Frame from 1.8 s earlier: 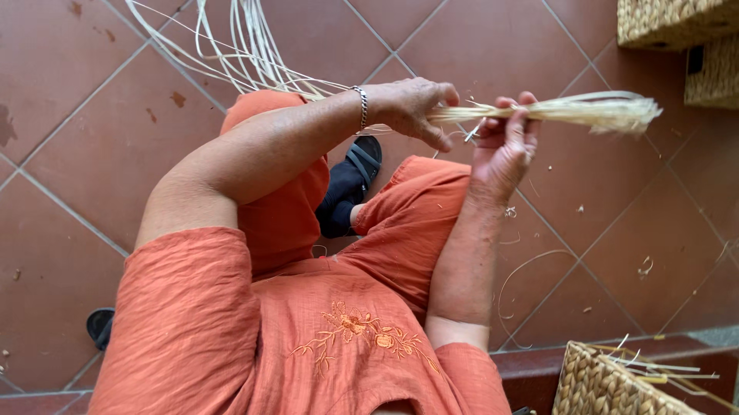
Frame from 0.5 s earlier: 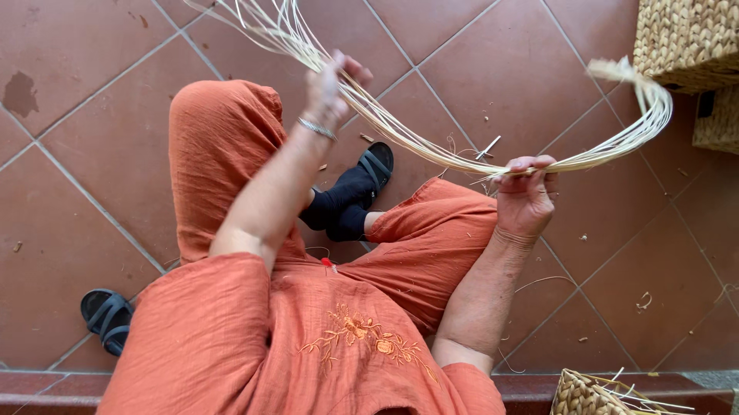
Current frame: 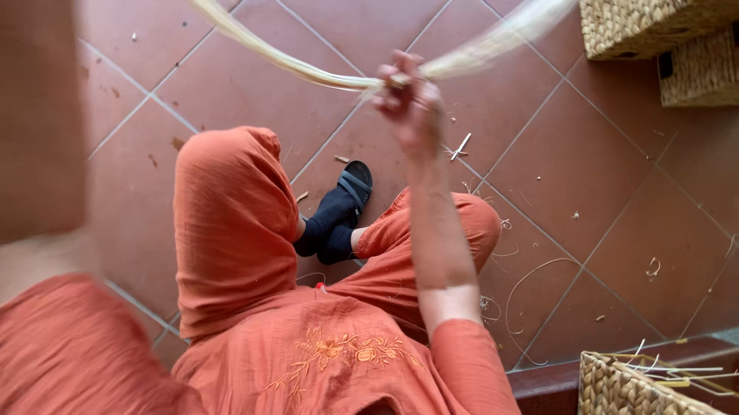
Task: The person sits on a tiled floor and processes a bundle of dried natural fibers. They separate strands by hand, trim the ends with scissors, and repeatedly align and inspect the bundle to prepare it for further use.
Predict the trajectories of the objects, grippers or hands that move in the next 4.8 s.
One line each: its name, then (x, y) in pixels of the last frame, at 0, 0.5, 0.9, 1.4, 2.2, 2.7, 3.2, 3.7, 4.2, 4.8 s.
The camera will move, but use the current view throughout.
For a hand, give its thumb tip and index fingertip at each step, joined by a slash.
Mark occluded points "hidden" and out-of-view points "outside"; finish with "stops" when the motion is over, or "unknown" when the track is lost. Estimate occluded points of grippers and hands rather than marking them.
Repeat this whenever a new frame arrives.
bundle of pale white fiber strips: (318, 76) (133, 80) stops
bundle of yellowish fiber strips: hidden outside (353, 132) (370, 86) (397, 140) (397, 157) (386, 131) (379, 136) stops
right hand: (415, 56)/(396, 55) (402, 115)/(379, 67) (485, 132)/(479, 124) (517, 121)/(513, 113) (366, 156)/(360, 143) (357, 178)/(364, 169) (425, 162)/(431, 140) (456, 149)/(451, 152) (400, 155)/(408, 146) (402, 143)/(405, 143)

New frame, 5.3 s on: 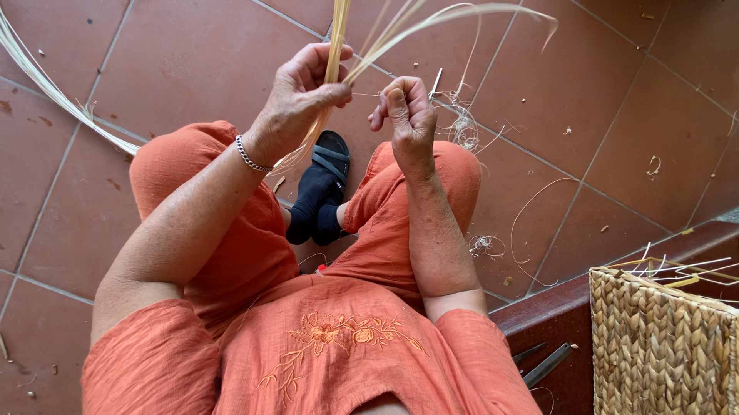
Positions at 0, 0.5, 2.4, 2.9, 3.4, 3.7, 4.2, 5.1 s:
bundle of yellowish fiber strips: (333, 81) (316, 70) hidden hidden (315, 108) (316, 116) (326, 97) (312, 75)
black-handled scissors: (522, 355) (522, 355) (480, 387) (534, 326) (362, 223) (354, 210) (453, 182) (509, 150)
left hand: (350, 88)/(350, 57) (325, 57)/(332, 59) unknown
right hand: (395, 89)/(387, 94) (371, 92)/(363, 98) (464, 386)/(483, 391) (550, 357)/(511, 314) (392, 236)/(342, 220) (369, 220)/(334, 204) (447, 197)/(411, 164) (499, 150)/(442, 119)

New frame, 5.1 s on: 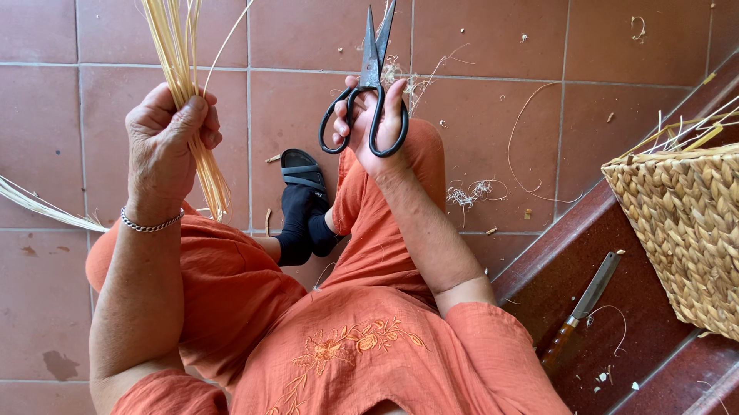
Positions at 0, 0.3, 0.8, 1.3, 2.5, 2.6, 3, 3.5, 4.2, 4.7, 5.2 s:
bundle of yellowish fiber strips: (185, 98) (185, 105) (163, 89) (117, 46) (149, 107) (151, 111) (159, 64) (138, 85) (233, 60) (203, 73) (220, 106)
black-handled scissors: (372, 75) (391, 50) (418, 63) (438, 97) (541, 316) (541, 310) (544, 272) stops
left hand: (198, 97)/(210, 101) (197, 105)/(207, 110) (175, 77)/(185, 81) (122, 43)/(147, 48) unknown
right hand: (412, 81)/(350, 79) (424, 54)/(368, 58) (443, 73)/(398, 64) (443, 128)/(427, 100) (526, 327)/(553, 319) (527, 320)/(554, 311) (494, 193)/(498, 186) (241, 99)/(227, 46) (230, 60)/(215, 60) (240, 106)/(235, 105) outside

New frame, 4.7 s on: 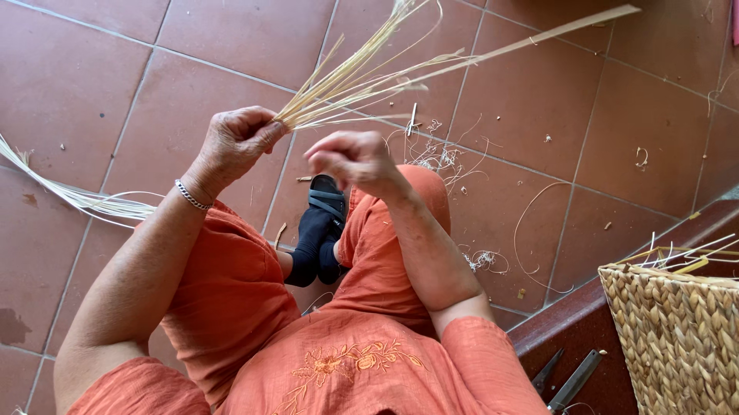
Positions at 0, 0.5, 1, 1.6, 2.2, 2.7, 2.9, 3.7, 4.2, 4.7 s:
bundle of yellowish fiber strips: (289, 118) (295, 151) (309, 212) (311, 215) (313, 213) (312, 215) (312, 215) (255, 189) (249, 196) (264, 194)
left hand: (284, 126)/(287, 125) (291, 157)/(283, 152) (301, 216)/(302, 209) (304, 219)/(304, 210) (300, 220)/(301, 211) (302, 221)/(301, 214) (303, 220)/(300, 214) (252, 192)/(253, 188) (246, 200)/(247, 195) (260, 202)/(261, 198)
right hand: (318, 158)/(311, 155) (416, 91)/(425, 87) (399, 163)/(405, 152) (406, 171)/(419, 164) (395, 165)/(404, 166) (409, 166)/(415, 149) (389, 171)/(392, 166) (509, 147)/(510, 141) (441, 123)/(444, 127) (482, 125)/(481, 134)

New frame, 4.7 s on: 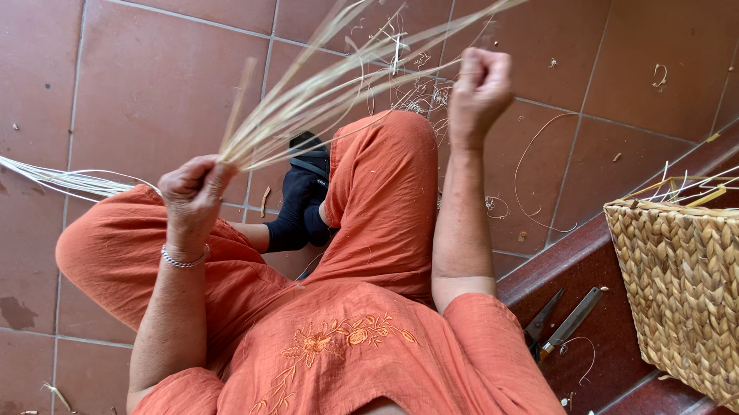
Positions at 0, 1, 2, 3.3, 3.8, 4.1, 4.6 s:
bundle of yellowish fiber strips: (231, 156) (235, 164) (164, 163) (162, 156) (180, 154) (191, 155) (193, 144)
left hand: (227, 165)/(229, 160) (229, 170)/(233, 167) (152, 168)/(162, 178) (153, 160)/(159, 165) (171, 159)/(175, 162) (191, 163)/(193, 151) (198, 154)/(197, 147)
right hand: (478, 48)/(477, 59) (413, 47)/(421, 59) (437, 30)/(440, 33) (348, 59)/(348, 53) (370, 43)/(369, 60) (388, 55)/(387, 71) (472, 107)/(460, 126)

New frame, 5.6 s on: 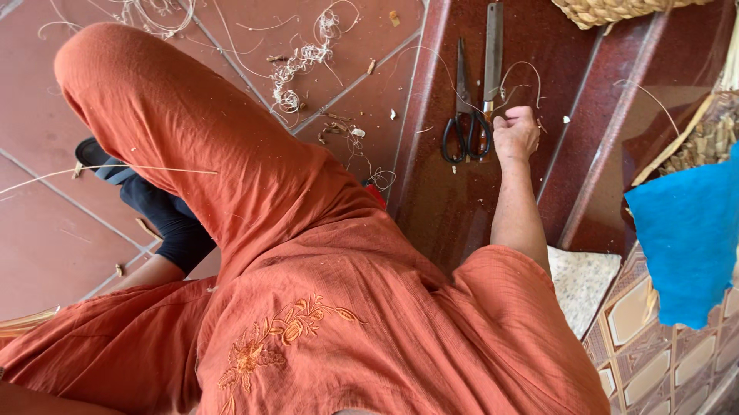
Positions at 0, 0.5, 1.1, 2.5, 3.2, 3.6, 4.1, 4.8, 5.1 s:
black-handled scissors: (463, 104) (463, 104) (465, 93) outside outside outside outside (64, 134) (18, 134)
right hand: (495, 118)/(506, 111) (382, 136)/(382, 110) (456, 124)/(468, 99) outside (11, 59)/outside (23, 56)/(32, 112) outside (100, 94)/(99, 163) (56, 82)/(57, 169)

